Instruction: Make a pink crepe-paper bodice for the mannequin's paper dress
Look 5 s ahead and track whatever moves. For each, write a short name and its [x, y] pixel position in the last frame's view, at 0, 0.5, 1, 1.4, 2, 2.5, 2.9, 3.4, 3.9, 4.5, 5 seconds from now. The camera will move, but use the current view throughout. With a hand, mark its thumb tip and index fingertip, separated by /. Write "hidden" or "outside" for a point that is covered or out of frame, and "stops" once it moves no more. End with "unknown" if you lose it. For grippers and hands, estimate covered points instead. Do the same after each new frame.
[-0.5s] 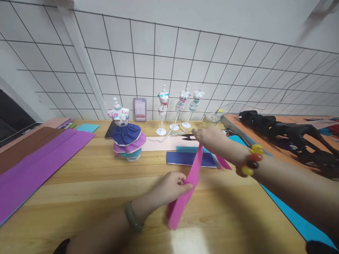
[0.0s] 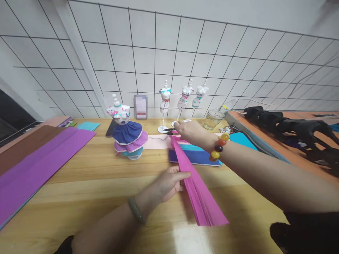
pink crepe paper sheet: [191, 176] [186, 159] [184, 158] [184, 156] [171, 147] [183, 155] [174, 148] [173, 148] [179, 150] stops
yellow and black thread snips: [171, 131] [205, 161] [211, 160] [213, 159] [200, 173] [215, 163] [220, 160] [198, 177] stops
left hand: [193, 174]/[195, 171] [181, 163]/[183, 160] [184, 163]/[185, 161] [191, 170]/[192, 170] [178, 155]/[175, 154] [195, 174]/[193, 175] [186, 163]/[182, 164] [186, 163]/[181, 162] [190, 169]/[186, 165] stops
right hand: [183, 130]/[179, 131] [200, 164]/[199, 175] [197, 168]/[211, 171] [200, 164]/[213, 170] [194, 176]/[194, 182] [199, 169]/[213, 180] [208, 162]/[207, 168] [199, 174]/[198, 188] [196, 173]/[196, 188] stops

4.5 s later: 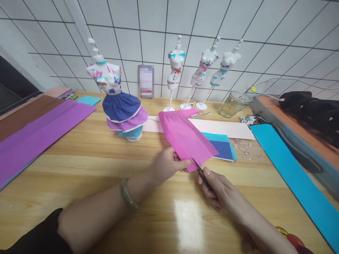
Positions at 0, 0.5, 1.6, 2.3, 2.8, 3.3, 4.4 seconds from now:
pink crepe paper sheet: [184, 136] [184, 136] [187, 139] [187, 139] [188, 139] [187, 140] [190, 144]
left hand: [195, 162]/[191, 157] [196, 162]/[191, 156] [202, 169]/[197, 163] [202, 168]/[197, 165] [195, 158]/[192, 153] [195, 162]/[193, 158] [201, 170]/[196, 162]
right hand: [203, 168]/[200, 185] [201, 167]/[200, 184] [202, 167]/[201, 185] [201, 167]/[203, 185] [201, 167]/[204, 186] [202, 168]/[205, 187] [201, 167]/[209, 189]

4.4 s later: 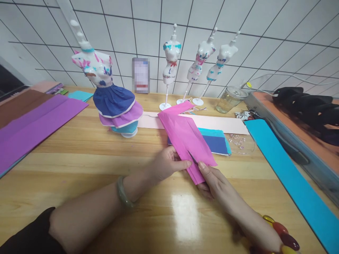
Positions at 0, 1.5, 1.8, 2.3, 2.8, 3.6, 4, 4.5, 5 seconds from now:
pink crepe paper sheet: [185, 140] [185, 137] [185, 138] [187, 142] [188, 145] stops
left hand: [197, 164]/[191, 157] [189, 153]/[187, 145] [190, 155]/[188, 145] [194, 160]/[191, 150] [197, 164]/[192, 156] [196, 164]/[193, 155] [196, 164]/[193, 156] [194, 158]/[191, 152] [193, 159]/[192, 149]
right hand: [197, 162]/[204, 183] [196, 162]/[202, 181] [197, 162]/[205, 183] [197, 162]/[205, 184] [196, 161]/[193, 175] [196, 161]/[193, 175] [197, 161]/[192, 174] [198, 161]/[185, 170] [196, 161]/[185, 170]

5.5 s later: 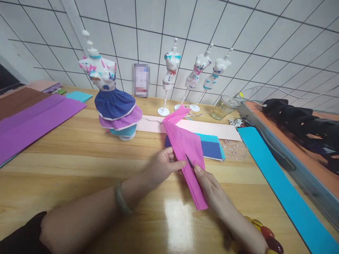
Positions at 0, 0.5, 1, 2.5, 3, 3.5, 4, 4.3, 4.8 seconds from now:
pink crepe paper sheet: [185, 150] [184, 150] [185, 150] [186, 152] [186, 153] [187, 153] [187, 153] [187, 154] [188, 157]
left hand: [190, 163]/[189, 153] [190, 163]/[189, 153] [188, 158]/[186, 149] [187, 157]/[186, 147] [189, 162]/[190, 152] [189, 163]/[189, 154] [189, 159]/[188, 153] [186, 156]/[184, 149] [190, 162]/[189, 154]
right hand: [192, 165]/[185, 177] [192, 165]/[193, 181] [192, 165]/[190, 179] [192, 166]/[188, 181] [193, 165]/[192, 180] [194, 164]/[194, 180] [192, 164]/[193, 179] [192, 165]/[192, 182] unknown

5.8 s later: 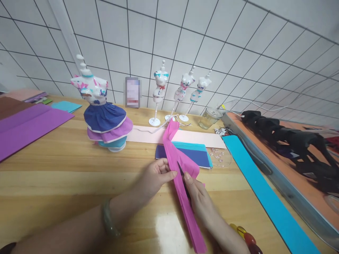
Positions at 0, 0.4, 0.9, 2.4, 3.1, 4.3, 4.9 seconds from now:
right hand: [183, 173]/[176, 187] [182, 173]/[178, 187] [185, 176]/[181, 193] [185, 173]/[184, 194] unknown

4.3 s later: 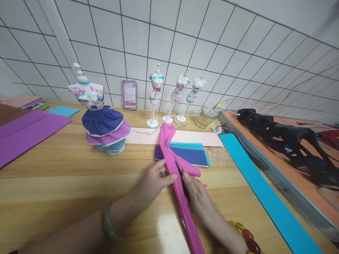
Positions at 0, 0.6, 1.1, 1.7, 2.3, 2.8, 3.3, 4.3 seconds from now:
left hand: [180, 175]/[181, 162] [175, 167]/[177, 160] [171, 163]/[169, 151] [176, 171]/[175, 158] [178, 173]/[177, 162] [178, 173]/[178, 162] [173, 167]/[175, 160] [179, 173]/[179, 163]

